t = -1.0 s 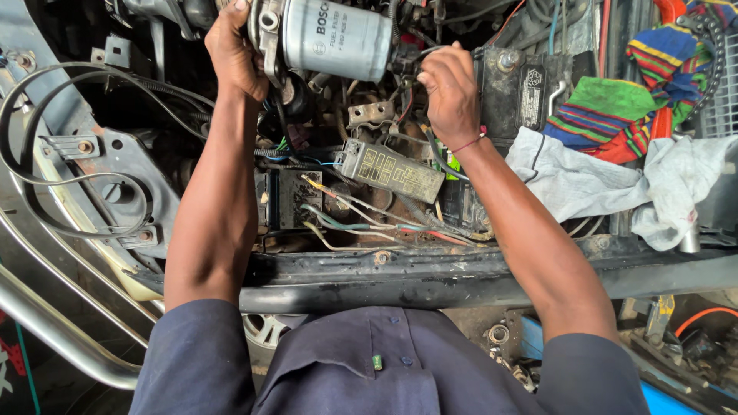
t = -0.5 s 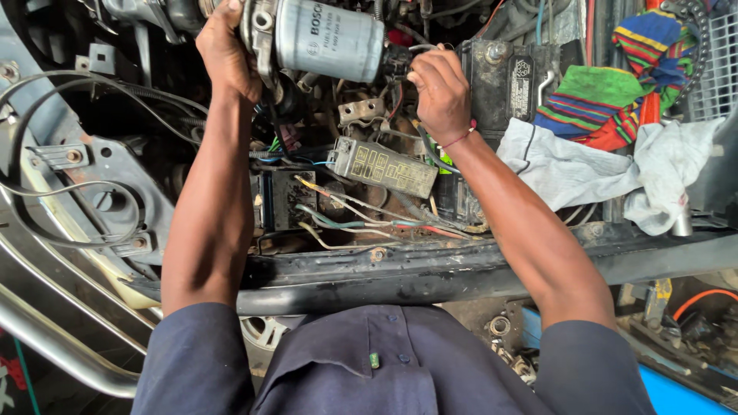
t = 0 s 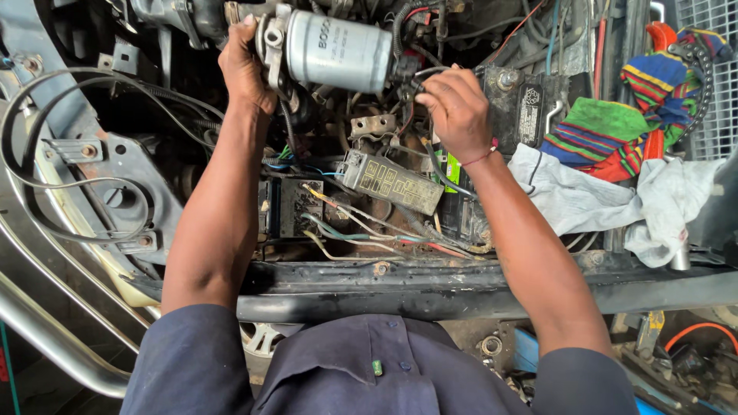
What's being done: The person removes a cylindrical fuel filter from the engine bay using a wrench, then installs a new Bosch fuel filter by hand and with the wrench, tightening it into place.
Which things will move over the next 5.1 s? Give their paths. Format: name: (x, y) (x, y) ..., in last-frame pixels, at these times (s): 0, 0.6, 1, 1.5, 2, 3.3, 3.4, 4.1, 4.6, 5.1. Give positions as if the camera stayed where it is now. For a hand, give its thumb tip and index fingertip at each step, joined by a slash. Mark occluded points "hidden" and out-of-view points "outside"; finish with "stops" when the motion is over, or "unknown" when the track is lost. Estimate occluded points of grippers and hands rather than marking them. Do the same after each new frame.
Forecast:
silver Bosch fuel filter with metal pump head: (329, 52) (328, 49) (327, 51) (322, 52) (327, 54) (331, 64) (330, 65) (337, 62) (361, 76) (374, 78)
left hand: (244, 19)/(262, 21) (243, 20)/(263, 18) (240, 20)/(264, 18) (236, 19)/(260, 15) (239, 21)/(265, 17) (248, 26)/(268, 24) (250, 26)/(270, 25) (256, 24)/(270, 31) (332, 44)/(327, 41) (367, 44)/(345, 27)
right hand: (418, 94)/(426, 84) (426, 84)/(425, 77) (427, 86)/(425, 77) (427, 89)/(425, 78) (423, 94)/(422, 85) (419, 104)/(420, 95) (418, 108)/(419, 98) (419, 103)/(422, 91) (447, 97)/(458, 70) (430, 101)/(441, 70)

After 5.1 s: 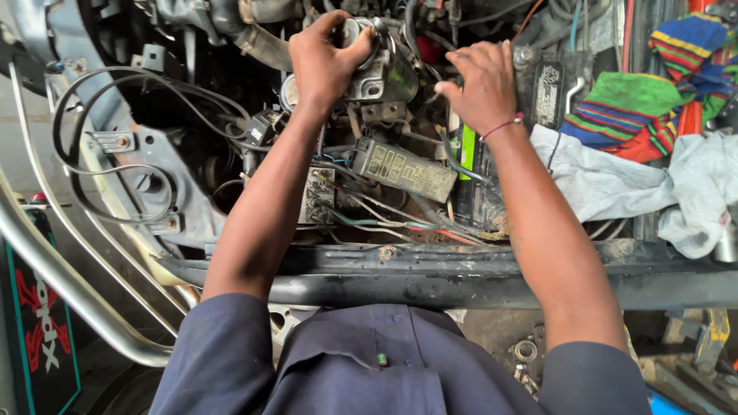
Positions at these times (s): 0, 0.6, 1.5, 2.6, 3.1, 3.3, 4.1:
silver Bosch fuel filter with metal pump head: (376, 67) (401, 68) (380, 81) stops
left hand: (368, 32)/(346, 15) (424, 57)/(390, 42) (355, 32)/(357, 53) (324, 90)/(326, 95) (322, 83)/(322, 90) (328, 67)/(334, 74) (378, 80)/(385, 61)
right hand: (436, 90)/(447, 56) (426, 80)/(422, 56) (401, 103)/(403, 58) (399, 104)/(397, 52) (399, 101)/(396, 50) (408, 80)/(410, 35) (383, 101)/(376, 78)

